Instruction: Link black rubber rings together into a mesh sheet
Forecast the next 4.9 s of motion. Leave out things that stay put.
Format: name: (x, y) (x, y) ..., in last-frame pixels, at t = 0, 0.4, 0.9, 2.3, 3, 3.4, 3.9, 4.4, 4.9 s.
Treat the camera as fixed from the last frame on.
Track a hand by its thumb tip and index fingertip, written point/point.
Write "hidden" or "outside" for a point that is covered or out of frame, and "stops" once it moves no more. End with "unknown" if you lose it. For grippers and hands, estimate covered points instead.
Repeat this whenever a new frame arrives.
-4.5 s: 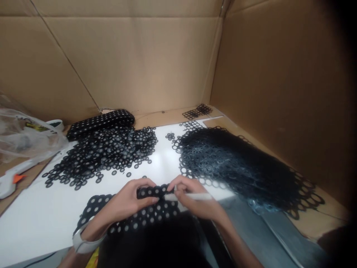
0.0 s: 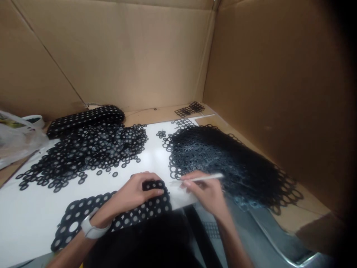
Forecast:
black rubber ring mesh sheet: (119, 216) (120, 217) (119, 217) (118, 218) (120, 218) (120, 218) (120, 210) (114, 210) (128, 200)
white pen-shaped tool: (200, 178) (187, 188) (191, 184) (187, 183) (188, 186) (182, 191) (181, 192) (166, 193) (90, 218)
left hand: (165, 190)/(163, 185) (164, 189)/(165, 182) (163, 189)/(164, 176) (163, 190)/(160, 177) (164, 192)/(163, 183) (148, 184)/(153, 172) (58, 262)/(52, 235) (62, 243)/(58, 230) (62, 225)/(59, 216)
right hand: (183, 181)/(181, 181) (176, 182)/(174, 190) (179, 181)/(176, 190) (173, 181)/(172, 187) (172, 178)/(171, 183) (166, 191)/(172, 197) (163, 188)/(170, 194) (148, 188)/(156, 192) (82, 226)/(73, 243)

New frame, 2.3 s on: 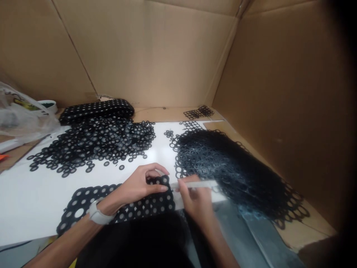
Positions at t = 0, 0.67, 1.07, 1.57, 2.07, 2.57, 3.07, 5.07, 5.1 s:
black rubber ring mesh sheet: (124, 210) (125, 210) (125, 210) (125, 203) (120, 201) (132, 193) (132, 194) hidden hidden
white pen-shaped tool: (194, 185) (194, 188) (187, 192) (187, 193) (174, 191) (98, 206) (97, 208) (116, 206) (116, 206)
left hand: (169, 189)/(167, 175) (169, 190)/(168, 181) (155, 181)/(159, 170) (63, 244)/(59, 217) (68, 227)/(64, 213) (69, 209)/(65, 201) (68, 207)/(65, 199) unknown
right hand: (180, 180)/(178, 187) (180, 177)/(177, 183) (172, 189)/(177, 196) (169, 186)/(175, 194) (155, 184)/(163, 190) (90, 213)/(81, 227) (90, 214)/(79, 230) (110, 208)/(100, 215) (110, 208)/(100, 215)

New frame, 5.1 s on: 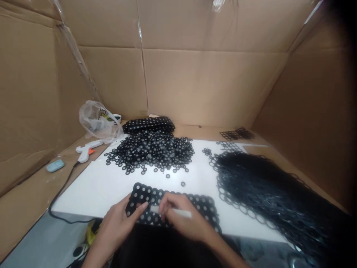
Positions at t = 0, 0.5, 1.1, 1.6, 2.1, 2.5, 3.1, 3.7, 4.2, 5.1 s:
white pen-shaped tool: (172, 211) (180, 207) (184, 206) (184, 210) (179, 212) (180, 211) (189, 211) (181, 216) (192, 213) (199, 213)
right hand: (167, 212)/(160, 215) (172, 207)/(167, 212) (177, 206)/(172, 211) (176, 209)/(171, 213) (172, 214)/(165, 216) (173, 211)/(166, 214) (180, 207)/(177, 214) (177, 213)/(169, 218) (184, 209)/(178, 216) (189, 208)/(187, 217)

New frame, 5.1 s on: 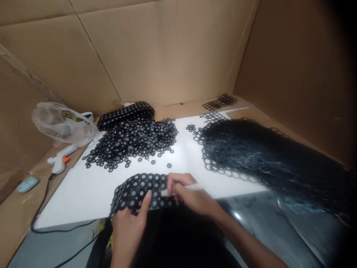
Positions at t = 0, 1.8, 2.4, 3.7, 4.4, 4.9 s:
white pen-shaped tool: (182, 189) (178, 196) (184, 188) (182, 192) (187, 191) (186, 193)
right hand: (172, 188)/(170, 197) (168, 193)/(163, 201) (176, 185)/(176, 193) (173, 190)/(170, 196) (178, 188)/(177, 196) (173, 189)/(173, 197)

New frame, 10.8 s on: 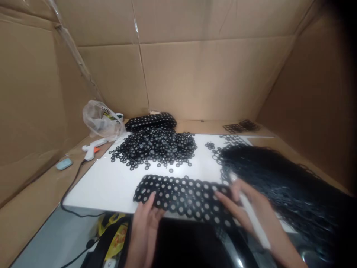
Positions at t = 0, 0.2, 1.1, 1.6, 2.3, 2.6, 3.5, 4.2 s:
white pen-shaped tool: (249, 211) (250, 207) (181, 202) (176, 205) (184, 204) (177, 209) (190, 203) (193, 202)
left hand: (156, 195)/(157, 196) (154, 205)/(148, 195) (147, 207)/(145, 207) (146, 207)/(143, 207) (145, 207)/(142, 208) (145, 208)/(142, 205) (145, 205)/(141, 202) (142, 205)/(139, 202)
right hand: (220, 193)/(239, 204) (222, 191)/(237, 199) (170, 192)/(166, 204) (168, 201)/(168, 203) (177, 197)/(176, 197) (171, 205)/(168, 204) (180, 198)/(184, 195) (188, 197)/(188, 193)

